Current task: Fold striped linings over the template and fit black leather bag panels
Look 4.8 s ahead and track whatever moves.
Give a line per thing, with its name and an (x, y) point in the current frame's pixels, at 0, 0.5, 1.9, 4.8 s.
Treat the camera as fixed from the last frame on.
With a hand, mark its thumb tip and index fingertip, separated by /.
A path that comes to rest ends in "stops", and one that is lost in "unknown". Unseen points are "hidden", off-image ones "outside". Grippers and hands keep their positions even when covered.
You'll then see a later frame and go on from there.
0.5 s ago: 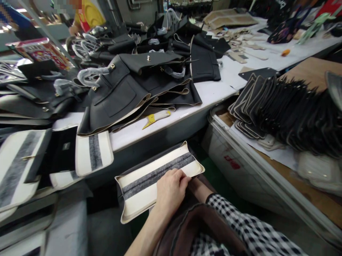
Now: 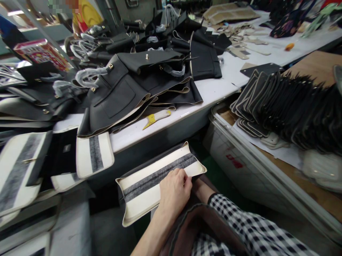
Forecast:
black leather bag with striped cream lining: (157, 179) (158, 178) (163, 174) (162, 177)
left hand: (188, 177)/(185, 182) (187, 177)/(186, 182) (163, 197)/(163, 201) (123, 202)/(128, 200)

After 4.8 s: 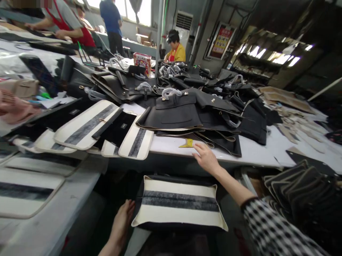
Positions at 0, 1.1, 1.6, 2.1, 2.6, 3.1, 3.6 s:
yellow scraper tool with taped handle: (189, 144) hidden hidden (232, 228) outside outside (217, 253)
black leather bag with striped cream lining: (180, 203) (188, 214) (184, 215) (185, 209) stops
left hand: (130, 199)/(133, 200) (261, 233)/(239, 234) (254, 232)/(229, 231) (228, 229)/(229, 230) (222, 221)/(232, 224) (222, 217)/(232, 224) (223, 220)/(229, 224)

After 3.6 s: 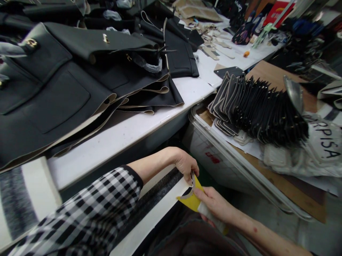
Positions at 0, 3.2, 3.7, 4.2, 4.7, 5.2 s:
yellow scraper tool with taped handle: (199, 204) hidden hidden (164, 150) (189, 155) (183, 156)
left hand: (190, 186)/(198, 177) (168, 160)/(172, 157) (174, 172)/(176, 154) (176, 174)/(177, 156) (177, 166)/(170, 146) (177, 165)/(167, 143)

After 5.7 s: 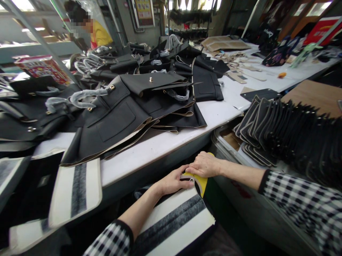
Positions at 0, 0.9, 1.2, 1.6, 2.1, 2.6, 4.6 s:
yellow scraper tool with taped handle: (201, 180) (201, 183) (201, 185) (203, 191) (207, 200) (201, 174) (110, 222)
left hand: (195, 186)/(194, 169) (193, 185)/(196, 178) (193, 185)/(197, 179) (195, 187)/(199, 184) (187, 183)/(190, 179) (189, 181)/(190, 181) unknown
right hand: (187, 170)/(194, 170) (187, 172)/(196, 173) (187, 173)/(196, 174) (189, 177)/(199, 180) (194, 182)/(204, 191) (197, 160)/(189, 174) (84, 232)/(106, 212)

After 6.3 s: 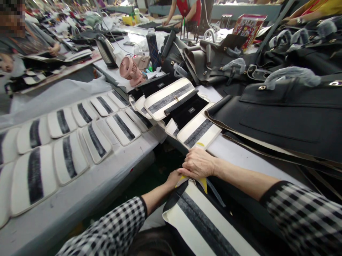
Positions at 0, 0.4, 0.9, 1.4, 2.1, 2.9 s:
yellow scraper tool with taped handle: (201, 178) (201, 180) (202, 182) (202, 185) (202, 195) (223, 186)
black leather bag with striped cream lining: hidden (203, 228) (204, 228) (205, 229) (211, 234) (217, 237)
right hand: (178, 171)/(189, 170) (180, 171)/(191, 171) (180, 170)/(192, 172) (180, 169)/(194, 174) (184, 172)/(197, 183) (214, 164)/(205, 177)

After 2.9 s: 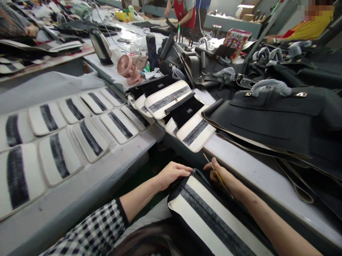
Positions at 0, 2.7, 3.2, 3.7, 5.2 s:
yellow scraper tool with taped handle: (219, 177) (158, 228) (158, 227) (156, 229) (158, 226)
black leather bag with striped cream lining: (215, 220) (227, 237) (227, 237) (227, 237) (230, 240)
right hand: (212, 158)/(203, 171) (161, 210)/(155, 210) (163, 212)/(156, 210) (164, 213)/(157, 209) (166, 208)/(159, 207)

